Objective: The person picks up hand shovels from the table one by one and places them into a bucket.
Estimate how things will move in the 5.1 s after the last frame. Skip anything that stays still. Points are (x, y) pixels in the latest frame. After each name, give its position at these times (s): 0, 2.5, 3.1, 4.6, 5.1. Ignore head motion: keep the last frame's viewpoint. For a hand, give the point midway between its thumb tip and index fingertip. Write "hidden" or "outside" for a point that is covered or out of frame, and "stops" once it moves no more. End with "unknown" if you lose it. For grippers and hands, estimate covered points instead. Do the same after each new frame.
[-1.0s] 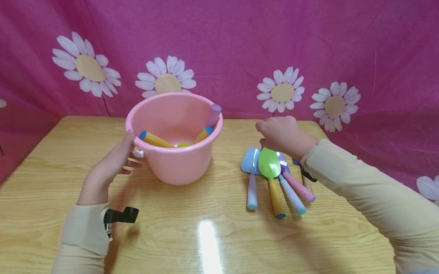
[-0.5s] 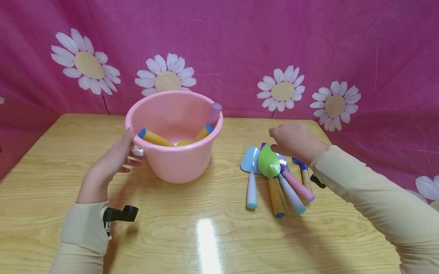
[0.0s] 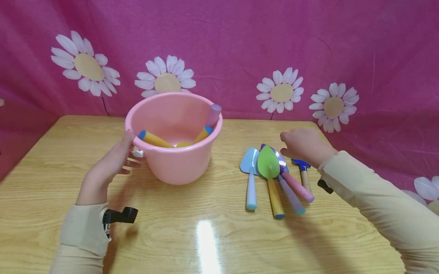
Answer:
dark blue shovel with wooden handle: (303, 167) (309, 154) (307, 133) (286, 113) (274, 102)
right hand: (285, 151) (315, 172) (319, 149) (306, 123) (292, 114)

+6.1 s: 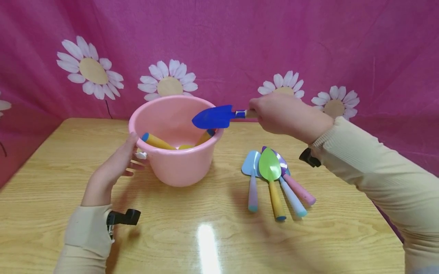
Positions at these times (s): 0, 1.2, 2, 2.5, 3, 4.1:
right hand: (258, 119) (232, 131) (256, 146) (270, 150) (281, 158) unknown

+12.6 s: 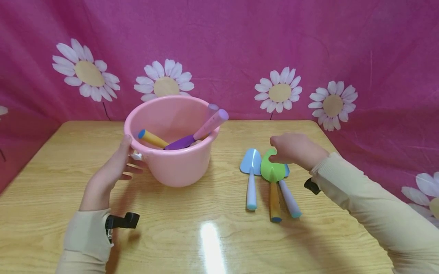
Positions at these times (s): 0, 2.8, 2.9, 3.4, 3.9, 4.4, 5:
light blue square-bladed shovel: (282, 184) (312, 158) (314, 155) (314, 148) (314, 115) (287, 98) (267, 93)
right hand: (273, 154) (327, 170) (329, 168) (332, 162) (337, 130) (311, 108) (295, 94)

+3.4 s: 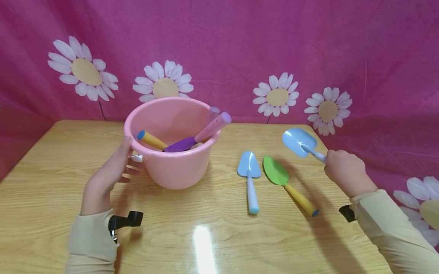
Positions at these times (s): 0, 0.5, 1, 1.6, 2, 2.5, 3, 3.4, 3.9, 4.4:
light blue square-bladed shovel: (313, 151) (315, 120) (289, 103) (271, 97) (257, 96) (237, 97) (212, 126) (192, 144) stops
right hand: (330, 166) (336, 134) (311, 112) (297, 98) (283, 94) (265, 93) (235, 112) (227, 116) (242, 128) (253, 133)

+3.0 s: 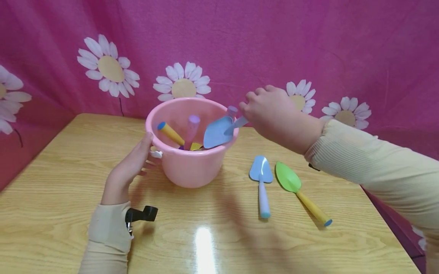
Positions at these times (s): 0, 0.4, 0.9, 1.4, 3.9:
light blue square-bladed shovel: (233, 127) (211, 144) stops
right hand: (255, 115) (247, 119) (261, 132) (270, 137) (309, 206)

